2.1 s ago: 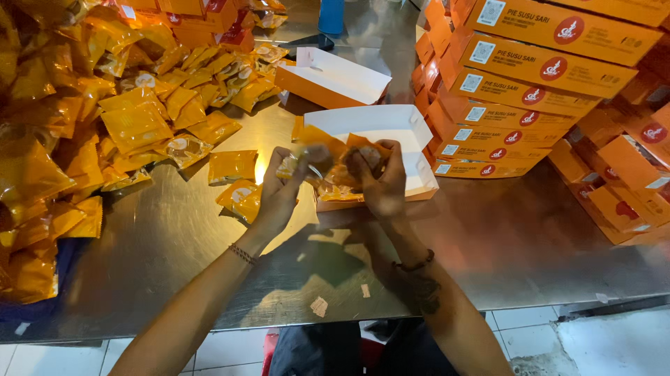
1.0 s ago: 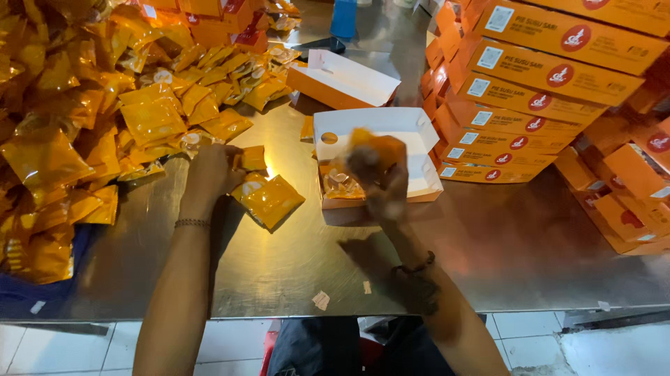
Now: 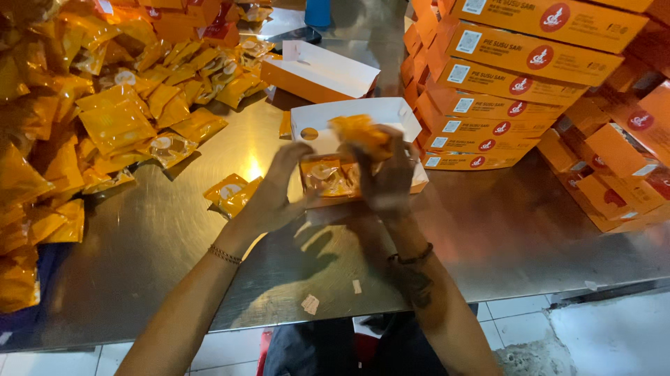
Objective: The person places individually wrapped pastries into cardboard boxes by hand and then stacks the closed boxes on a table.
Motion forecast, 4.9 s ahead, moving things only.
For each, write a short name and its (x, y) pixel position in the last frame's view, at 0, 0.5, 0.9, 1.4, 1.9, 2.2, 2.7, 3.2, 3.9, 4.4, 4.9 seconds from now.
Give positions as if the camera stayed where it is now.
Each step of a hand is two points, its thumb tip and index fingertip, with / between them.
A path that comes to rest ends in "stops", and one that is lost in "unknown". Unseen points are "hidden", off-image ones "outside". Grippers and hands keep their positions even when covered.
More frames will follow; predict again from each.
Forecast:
orange cardboard pastry box: (356, 159) (341, 159) (341, 162) (331, 160) (331, 160) (331, 160) (326, 160) (331, 166) (331, 178) (333, 176) (335, 166)
bunch of yellow wrapped pastries: (363, 136) (381, 159) (384, 168) (373, 170) (364, 172) (361, 176) (367, 181) (367, 181) hidden hidden hidden
left hand: (320, 192)/(315, 155) (312, 218)/(311, 186) (319, 220)/(335, 187) (312, 222)/(324, 192) (313, 221)/(331, 186) (313, 220)/(331, 186) (281, 163)/(243, 133) (261, 162)/(263, 131) (263, 200)/(277, 176) (298, 201)/(292, 179) (298, 208)/(302, 161)
right hand: (356, 150)/(378, 135) (376, 171)/(397, 146) (374, 171)/(400, 165) (371, 173)/(392, 160) (367, 170)/(380, 155) (356, 183)/(361, 174) (374, 154)/(394, 137) (402, 147)/(418, 110) (401, 187)/(384, 170) (364, 202)/(360, 160) (369, 201)/(358, 153)

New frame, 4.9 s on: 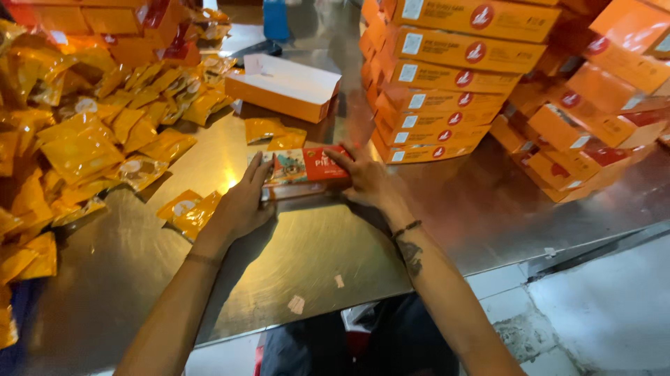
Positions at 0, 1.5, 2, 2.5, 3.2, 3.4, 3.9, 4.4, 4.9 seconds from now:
left hand: (274, 214)/(272, 169) (268, 213)/(276, 203) (264, 214)/(270, 204) (272, 214)/(273, 203) (271, 212)/(272, 203) (271, 211)/(272, 201) (268, 211)/(271, 200) (271, 210)/(271, 201) (259, 215)/(264, 201)

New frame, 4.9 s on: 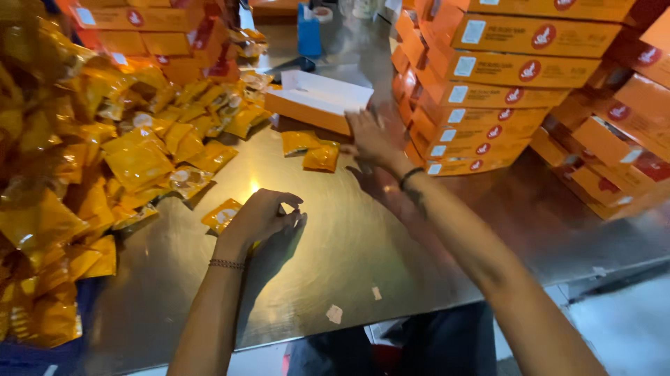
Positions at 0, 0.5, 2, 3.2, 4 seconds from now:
orange cardboard pastry box: (318, 103) (267, 138) (352, 161) (352, 161) (361, 158)
bunch of yellow wrapped pastries: (321, 157) (287, 183) (267, 177) (282, 193) (329, 208)
left hand: (296, 223)/(300, 209) (294, 214)/(274, 171) (272, 205)/(254, 190) (285, 213)/(287, 186) (322, 240)/(322, 188)
right hand: (335, 157)/(339, 112) (324, 163)/(317, 155) (361, 178)/(364, 183) (359, 177)/(361, 179) (339, 219)/(335, 171)

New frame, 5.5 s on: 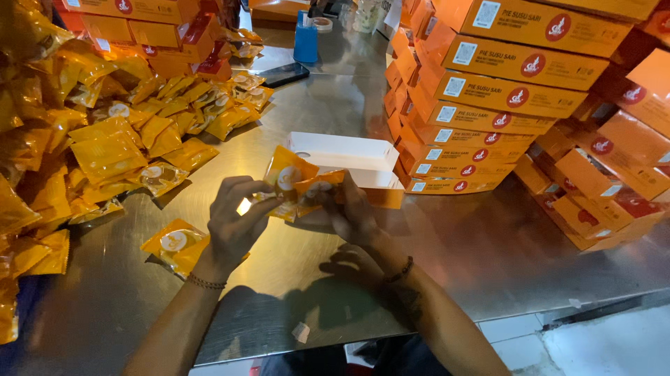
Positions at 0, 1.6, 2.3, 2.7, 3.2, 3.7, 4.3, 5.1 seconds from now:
bunch of yellow wrapped pastries: (309, 190) (323, 182) (345, 184) (319, 198) (319, 197) (323, 204) (320, 205) (311, 197)
bunch of yellow wrapped pastries: hidden hidden hidden hidden hidden (157, 124) (254, 183) (256, 196)
bunch of yellow wrapped pastries: hidden hidden hidden hidden hidden hidden (277, 198) (279, 250)
yellow wrapped pastry: hidden hidden hidden hidden hidden hidden (251, 215) (228, 260)
left hand: (268, 200)/(282, 207) (276, 204)/(276, 214) (307, 232)/(304, 225) (314, 234)/(312, 215) (207, 179)/(200, 117) (167, 124)/(167, 111) (248, 186)/(238, 155) (261, 196)/(252, 180)
right hand: (326, 200)/(328, 192) (345, 180)/(334, 179) (342, 188)/(360, 184) (325, 200)/(338, 192) (321, 205)/(315, 185) (321, 206)/(308, 196) (315, 215)/(307, 199) (283, 240)/(283, 189)

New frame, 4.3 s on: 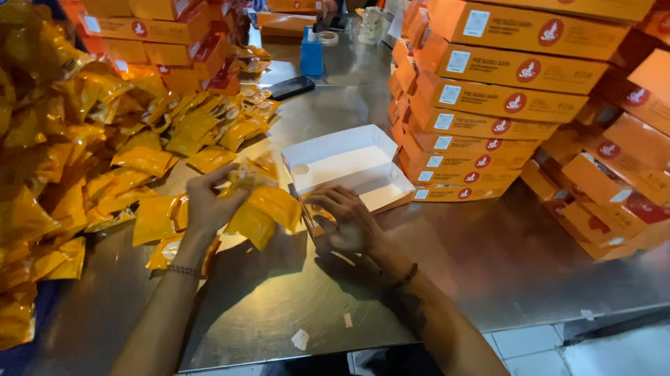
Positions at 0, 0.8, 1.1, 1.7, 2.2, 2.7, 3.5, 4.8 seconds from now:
bunch of yellow wrapped pastries: (256, 193) (248, 206) (273, 214) (304, 195) (307, 197) (303, 199) (353, 196) (352, 199)
bunch of yellow wrapped pastries: (277, 207) (280, 258) (280, 258) (280, 258) (280, 258) (280, 258) (280, 258) (317, 196)
yellow wrapped pastry: hidden hidden hidden (272, 216) (272, 216) (272, 216) (263, 210) (285, 208)
yellow wrapped pastry: (251, 223) (212, 264) stops
left hand: (250, 196)/(241, 166) (262, 205)/(252, 190) (279, 229)/(276, 198) (258, 202)/(250, 190) (265, 194)/(273, 187) (260, 195)/(256, 187) (300, 235)/(301, 202) (279, 200)/(296, 211)
right hand: (314, 223)/(306, 207) (283, 248)/(282, 198) (301, 219)/(297, 199) (315, 198)/(324, 192) (307, 212)/(326, 180) (308, 209)/(313, 194) (352, 198)/(375, 175) (316, 211)/(325, 193)

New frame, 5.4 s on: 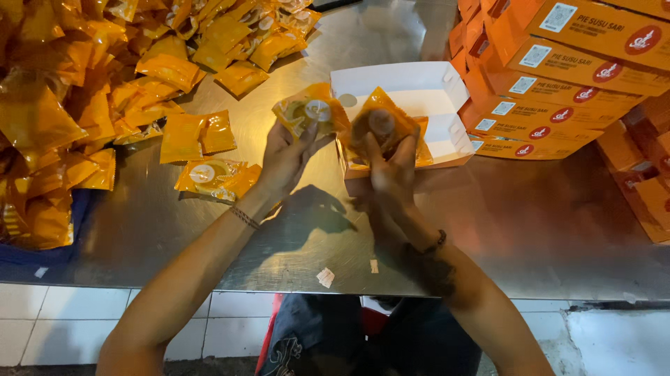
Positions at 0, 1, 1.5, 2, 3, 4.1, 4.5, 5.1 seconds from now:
orange cardboard pastry box: (401, 118) (401, 118) (401, 118) (397, 127) (351, 134) (354, 141) (355, 148) (350, 146)
yellow wrapped pastry with round logo: (209, 178) (221, 182) (302, 137) hidden hidden hidden hidden hidden
bunch of yellow wrapped pastries: (381, 125) (324, 195) (335, 167) (443, 98) (387, 151) (393, 156) hidden hidden
left hand: (320, 126)/(314, 109) (222, 180)/(204, 170) (297, 134)/(293, 108) (363, 193)/(373, 158) (348, 200)/(369, 156) (285, 131)/(278, 91) (279, 160)/(300, 128) (309, 167)/(318, 128)
right hand: (373, 139)/(411, 127) (328, 199)/(322, 172) (340, 184)/(343, 161) (445, 111)/(453, 101) (396, 154)/(407, 135) (424, 129)/(424, 96) (431, 145)/(422, 109) (391, 172)/(400, 139)

